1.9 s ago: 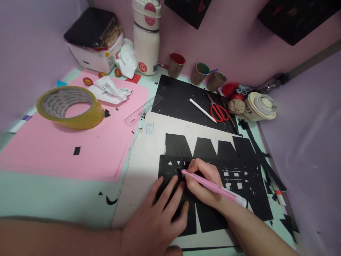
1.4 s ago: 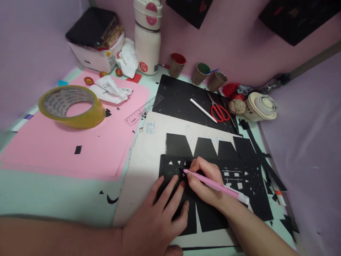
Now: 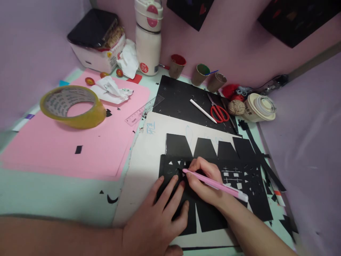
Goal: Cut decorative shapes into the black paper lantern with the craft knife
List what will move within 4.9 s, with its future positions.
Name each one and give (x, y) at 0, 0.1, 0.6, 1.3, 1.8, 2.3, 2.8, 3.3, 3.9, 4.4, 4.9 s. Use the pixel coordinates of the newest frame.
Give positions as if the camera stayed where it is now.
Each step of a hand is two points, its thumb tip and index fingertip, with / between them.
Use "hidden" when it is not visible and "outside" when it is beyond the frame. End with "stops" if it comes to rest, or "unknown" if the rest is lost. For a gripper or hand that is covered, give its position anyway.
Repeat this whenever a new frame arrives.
pink craft knife: (215, 184) (214, 183) (215, 184) (222, 178) (213, 187) (211, 187) (208, 198) (206, 203) stops
right hand: (188, 174)/(194, 178) (188, 174)/(193, 178) (189, 174)/(195, 178) (193, 165)/(194, 167) (188, 172)/(189, 177) (186, 171)/(188, 177) (183, 176)/(184, 181) (184, 178)/(184, 185) (185, 178)/(185, 186) (183, 176)/(183, 182) (183, 177)/(184, 183)

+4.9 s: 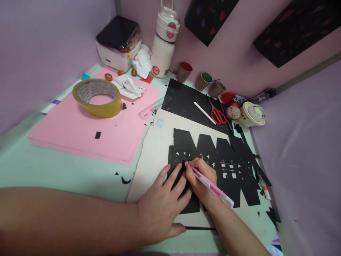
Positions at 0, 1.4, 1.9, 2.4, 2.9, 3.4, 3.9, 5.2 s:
pink craft knife: (209, 184) (214, 180) (215, 177) (224, 184) (223, 196) (222, 196) (216, 202) (216, 209)
black paper lantern cutout: (216, 168) (216, 168) (216, 168) (222, 174) stops
left hand: (189, 229)/(193, 186) (188, 230)/(193, 187) (189, 230)/(193, 187) (186, 243)/(196, 194) (186, 239)/(194, 195) (186, 235)/(194, 196) (186, 232)/(191, 196) (185, 232)/(191, 196)
right hand: (188, 165)/(188, 170) (192, 163)/(195, 167) (193, 160)/(195, 165) (202, 165)/(203, 171) (203, 174)/(204, 181) (201, 174)/(202, 180) (199, 175)/(199, 182) (198, 181)/(201, 190)

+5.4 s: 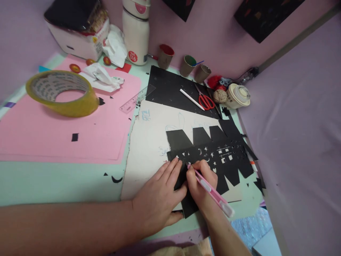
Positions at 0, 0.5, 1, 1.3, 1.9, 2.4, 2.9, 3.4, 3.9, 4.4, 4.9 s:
pink craft knife: (210, 190) (211, 191) (211, 183) (211, 183) (212, 186) (213, 188) (212, 188) (217, 182) (214, 181) (211, 189) (212, 191)
right hand: (192, 168)/(195, 176) (191, 169)/(195, 177) (192, 162)/(193, 168) (191, 162)/(193, 167) (192, 166)/(194, 174) (192, 167)/(195, 176) (192, 168)/(195, 177) (195, 165)/(196, 167) (191, 166)/(191, 168) (189, 170)/(190, 172) (190, 171)/(189, 173)

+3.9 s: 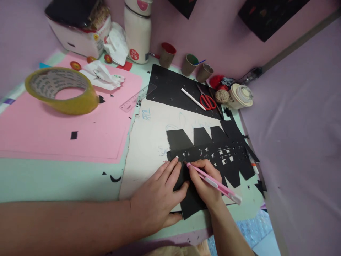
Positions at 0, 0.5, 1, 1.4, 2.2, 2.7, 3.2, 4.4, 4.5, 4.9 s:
pink craft knife: (214, 183) (211, 191) (212, 193) (209, 190) (209, 196) (210, 192) (208, 193) (219, 180) (221, 180) (219, 175)
black paper lantern cutout: (214, 159) (214, 159) (214, 159) (214, 159) (214, 159) (214, 159) (214, 159) (224, 167) stops
right hand: (191, 167)/(191, 168) (189, 171)/(189, 173) (189, 172)/(189, 174) (188, 170)/(187, 172) (190, 172)/(188, 178) (189, 172)/(188, 173) (188, 172)/(186, 174) (198, 165)/(198, 167) (199, 165)/(199, 167) (203, 167)/(202, 170)

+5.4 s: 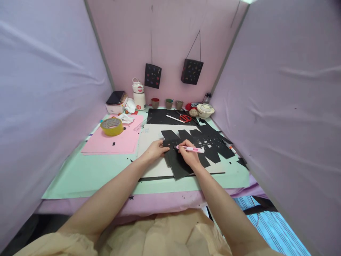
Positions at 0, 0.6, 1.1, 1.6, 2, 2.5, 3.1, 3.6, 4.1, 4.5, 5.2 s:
pink craft knife: (190, 149) (193, 149) (193, 149) (192, 149) (194, 148) (188, 140) (187, 141) (187, 141) (195, 136) (194, 142) (187, 152)
small black paper scrap: hidden hidden hidden hidden hidden hidden (155, 125) (168, 114) (163, 125) stops
left hand: (171, 144)/(172, 144) (171, 143)/(173, 142) (171, 140)/(173, 141) (173, 139)/(175, 139) (176, 141)/(177, 140) (180, 140)/(178, 140) (156, 124)/(155, 126) (170, 112)/(167, 113) (173, 153)/(175, 147) (172, 166)/(175, 154) (171, 162)/(172, 153)
right hand: (180, 146)/(180, 149) (183, 144)/(183, 147) (183, 144)/(183, 148) (183, 144)/(183, 148) (185, 140)/(183, 137) (182, 133)/(180, 131) (181, 134)/(180, 132) (180, 135)/(179, 134) (186, 130)/(180, 132) (180, 143)/(180, 144) (176, 148)/(178, 150)

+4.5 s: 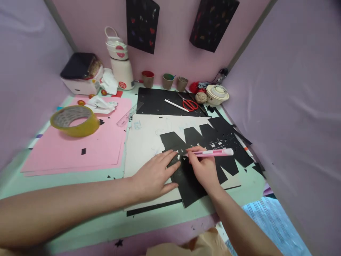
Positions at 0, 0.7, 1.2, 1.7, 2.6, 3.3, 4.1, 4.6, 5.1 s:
pink craft knife: (209, 153) (201, 169) (199, 171) (199, 173) (203, 174) (200, 160) (192, 173) (194, 176) (208, 169)
right hand: (189, 151)/(188, 152) (182, 156)/(185, 161) (181, 157)/(183, 163) (181, 159)/(183, 166) (191, 155)/(190, 147) (193, 150)/(196, 151) (182, 163)/(185, 163) (185, 163)/(187, 161) (189, 159)/(188, 160)

